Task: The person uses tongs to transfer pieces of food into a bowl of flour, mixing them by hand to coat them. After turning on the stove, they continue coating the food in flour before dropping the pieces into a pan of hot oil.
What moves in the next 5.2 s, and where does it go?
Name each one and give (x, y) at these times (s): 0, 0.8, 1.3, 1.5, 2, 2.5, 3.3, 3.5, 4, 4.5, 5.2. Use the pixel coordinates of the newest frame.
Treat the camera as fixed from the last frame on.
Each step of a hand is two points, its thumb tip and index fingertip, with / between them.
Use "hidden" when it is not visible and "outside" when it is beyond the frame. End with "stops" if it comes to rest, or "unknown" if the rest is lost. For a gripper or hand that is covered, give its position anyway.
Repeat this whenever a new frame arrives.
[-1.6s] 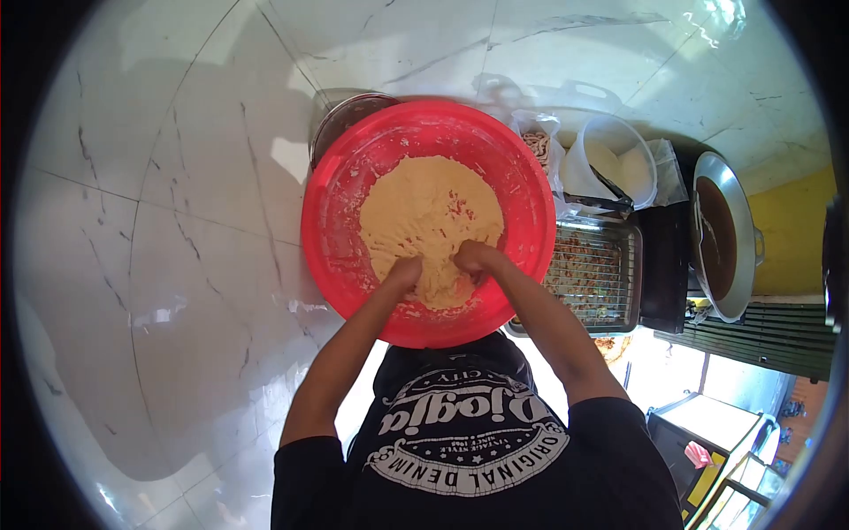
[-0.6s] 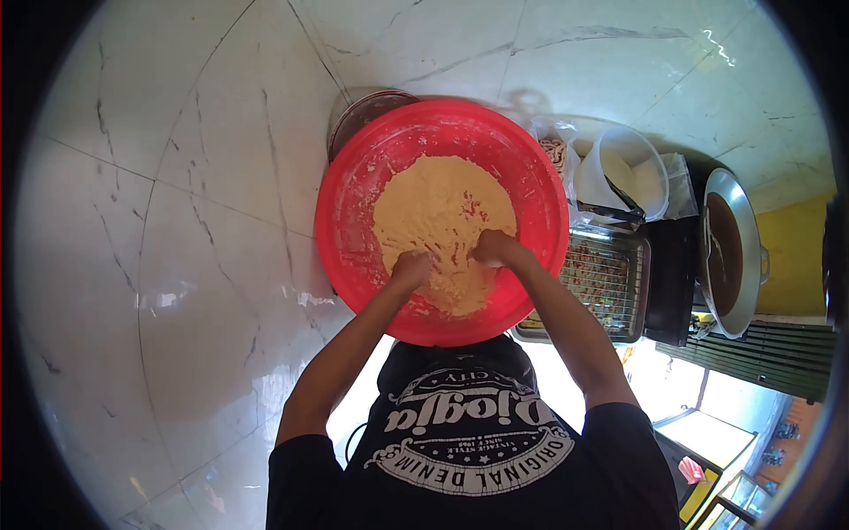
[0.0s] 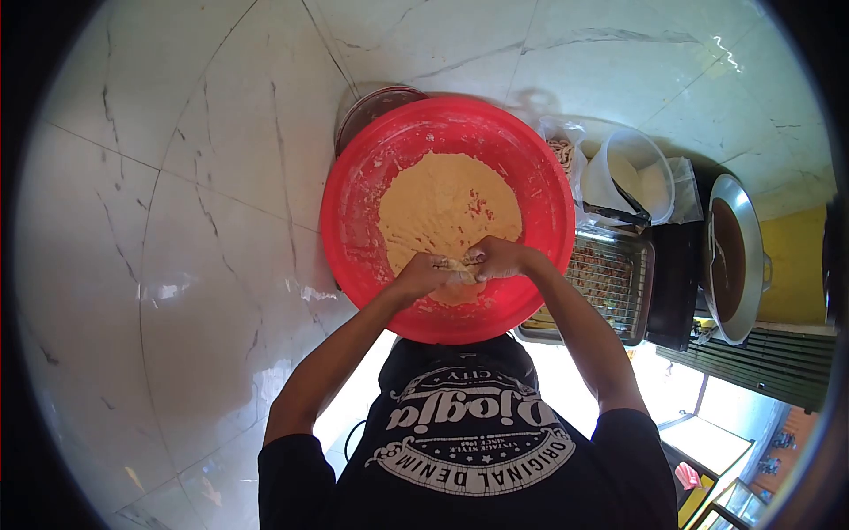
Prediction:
flour-coated piece of food: (459, 270) (456, 264) (454, 263) (456, 288) (459, 263) (455, 260) (456, 276) (456, 278) (464, 278) (456, 267) (454, 263)
left hand: (457, 269)/(457, 268) (448, 266)/(451, 263) (437, 247)/(433, 264) (459, 259)/(459, 273) (453, 277)/(452, 273) (450, 259)/(451, 264) (453, 299)/(448, 282) (446, 301)/(437, 275) (455, 304)/(446, 286) (458, 257)/(452, 269) (452, 255)/(452, 262)
right hand: (474, 274)/(473, 267) (473, 265)/(466, 261) (465, 259)/(477, 266) (448, 276)/(461, 281) (471, 271)/(458, 260) (458, 262)/(459, 264) (472, 265)/(478, 266) (466, 273)/(478, 272) (476, 276)/(465, 266) (456, 289)/(459, 277) (450, 264)/(455, 267)

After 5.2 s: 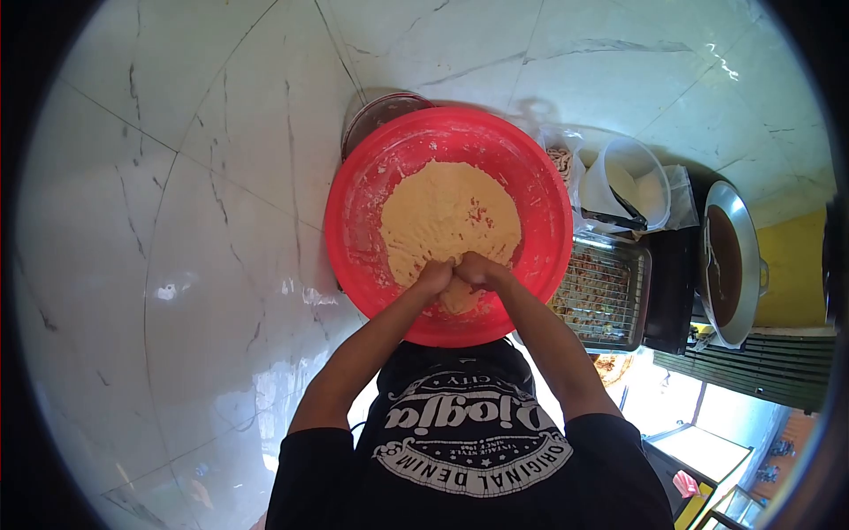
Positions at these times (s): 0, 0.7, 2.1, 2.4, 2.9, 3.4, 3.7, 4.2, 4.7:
flour-coated piece of food: (455, 269) (449, 249) (456, 272) (463, 272) (461, 264) (464, 287) (459, 267) (461, 274) (455, 258)
left hand: (454, 261)/(453, 269) (447, 249)/(443, 248) (433, 253)/(431, 272) (442, 244)/(447, 266) (459, 257)/(452, 267) (467, 263)/(472, 278) (458, 269)/(455, 273) (449, 248)/(451, 261) (443, 237)/(441, 249)
right hand: (452, 270)/(457, 274) (447, 260)/(451, 252) (471, 266)/(482, 268) (461, 261)/(468, 269) (461, 267)/(471, 263) (464, 289)/(470, 283) (474, 278)/(469, 255) (466, 257)/(476, 266) (469, 250)/(475, 256)

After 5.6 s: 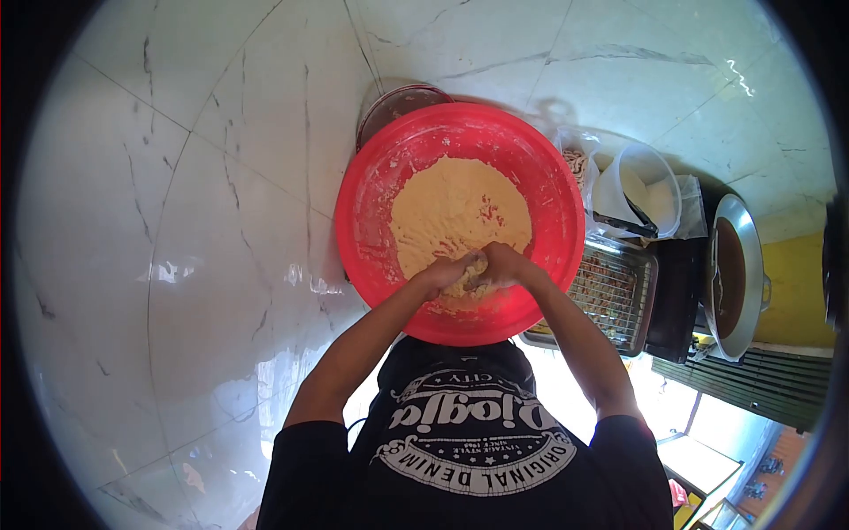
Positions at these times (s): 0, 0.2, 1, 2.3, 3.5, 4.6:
left hand: (473, 257)/(471, 271) (471, 268)/(467, 266) (456, 243)/(451, 264) (453, 250)/(444, 265) (468, 262)/(463, 263) (452, 256)/(445, 272)
right hand: (475, 290)/(473, 271) (489, 275)/(482, 257) (486, 279)/(475, 270) (484, 279)/(477, 267) (471, 279)/(470, 266) (472, 276)/(481, 278)

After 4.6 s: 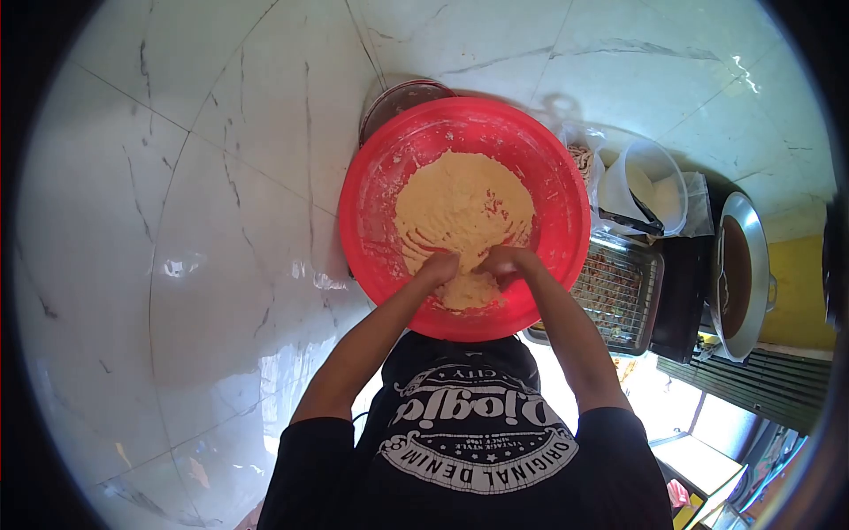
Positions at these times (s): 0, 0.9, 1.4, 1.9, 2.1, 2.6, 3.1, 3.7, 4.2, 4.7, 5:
flour-coated piece of food: (468, 277) (469, 277) (477, 246) (472, 265) (468, 256) (472, 275) (465, 272) (470, 268) (468, 257) (476, 275) (469, 267)
left hand: (457, 253)/(451, 268) (461, 246)/(466, 262) (472, 234)/(467, 254) (474, 250)/(474, 253) (468, 260)/(468, 252) (466, 243)/(472, 261) (456, 239)/(454, 256) (450, 242)/(446, 263) (469, 257)/(467, 258) (462, 243)/(465, 260) (447, 240)/(452, 255)
right hand: (477, 273)/(486, 275) (465, 262)/(469, 270) (482, 230)/(486, 230) (469, 266)/(473, 260) (487, 269)/(480, 257) (467, 269)/(478, 266) (487, 285)/(474, 278) (484, 253)/(500, 264) (480, 270)/(469, 246) (468, 249)/(471, 266) (479, 231)/(481, 255)

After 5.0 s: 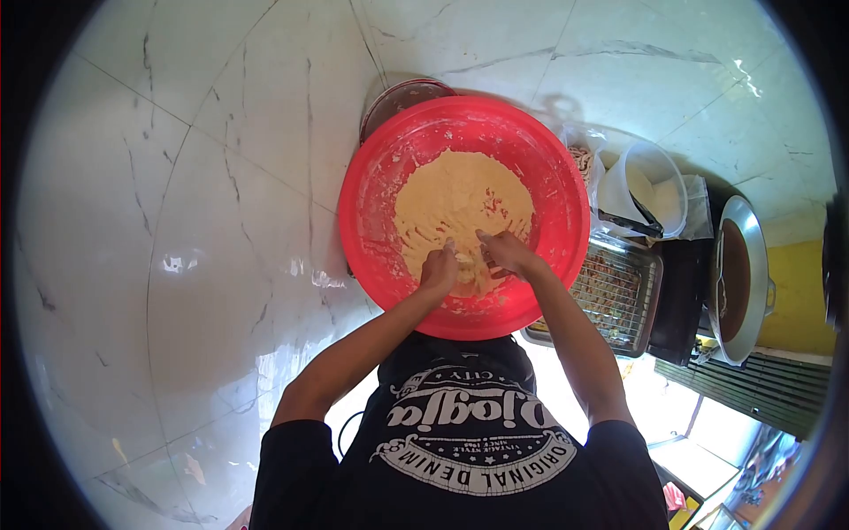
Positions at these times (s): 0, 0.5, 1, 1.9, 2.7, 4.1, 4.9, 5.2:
flour-coated piece of food: (468, 268) (474, 265) (474, 259) (477, 261) (463, 279) (461, 249) (471, 256) (472, 256)
left hand: (446, 240)/(451, 255) (461, 252)/(454, 259) (475, 269)/(477, 265) (457, 239)/(457, 262) (460, 247)/(462, 270) (448, 227)/(444, 238) (472, 255)/(466, 259) (466, 267)/(466, 243)
right hand: (479, 231)/(481, 255) (477, 251)/(486, 263) (485, 281)/(484, 263) (476, 238)/(482, 255) (463, 272)/(472, 275) (472, 234)/(476, 237) (471, 268)/(472, 261) (488, 270)/(475, 257)

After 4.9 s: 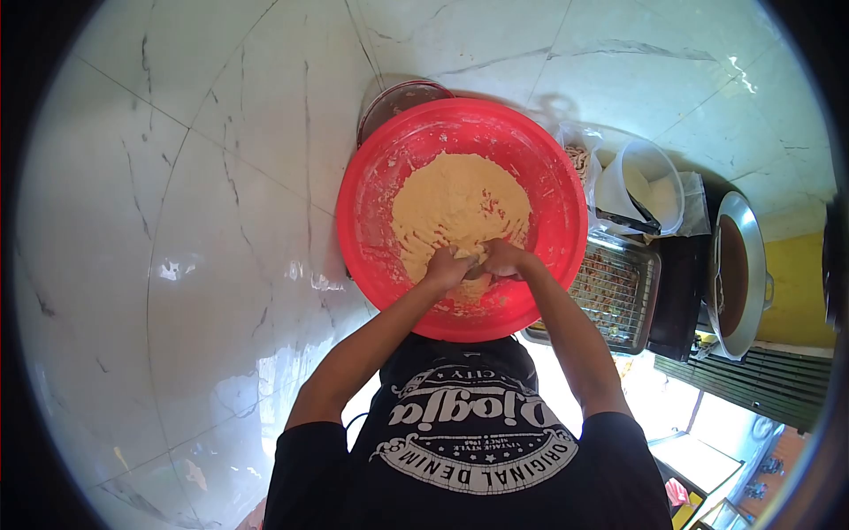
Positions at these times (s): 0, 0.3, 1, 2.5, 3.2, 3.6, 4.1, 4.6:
left hand: (472, 258)/(466, 262) (466, 271)/(466, 247) (457, 234)/(459, 260) (466, 281)/(467, 272) (455, 245)/(458, 255) (464, 252)/(459, 263) (467, 251)/(465, 270) (455, 275)/(456, 275)
right hand: (472, 272)/(473, 264) (489, 274)/(475, 261) (475, 231)/(477, 250) (497, 270)/(485, 264) (482, 244)/(488, 256) (479, 255)/(486, 261) (463, 289)/(479, 273) (489, 276)/(478, 267)

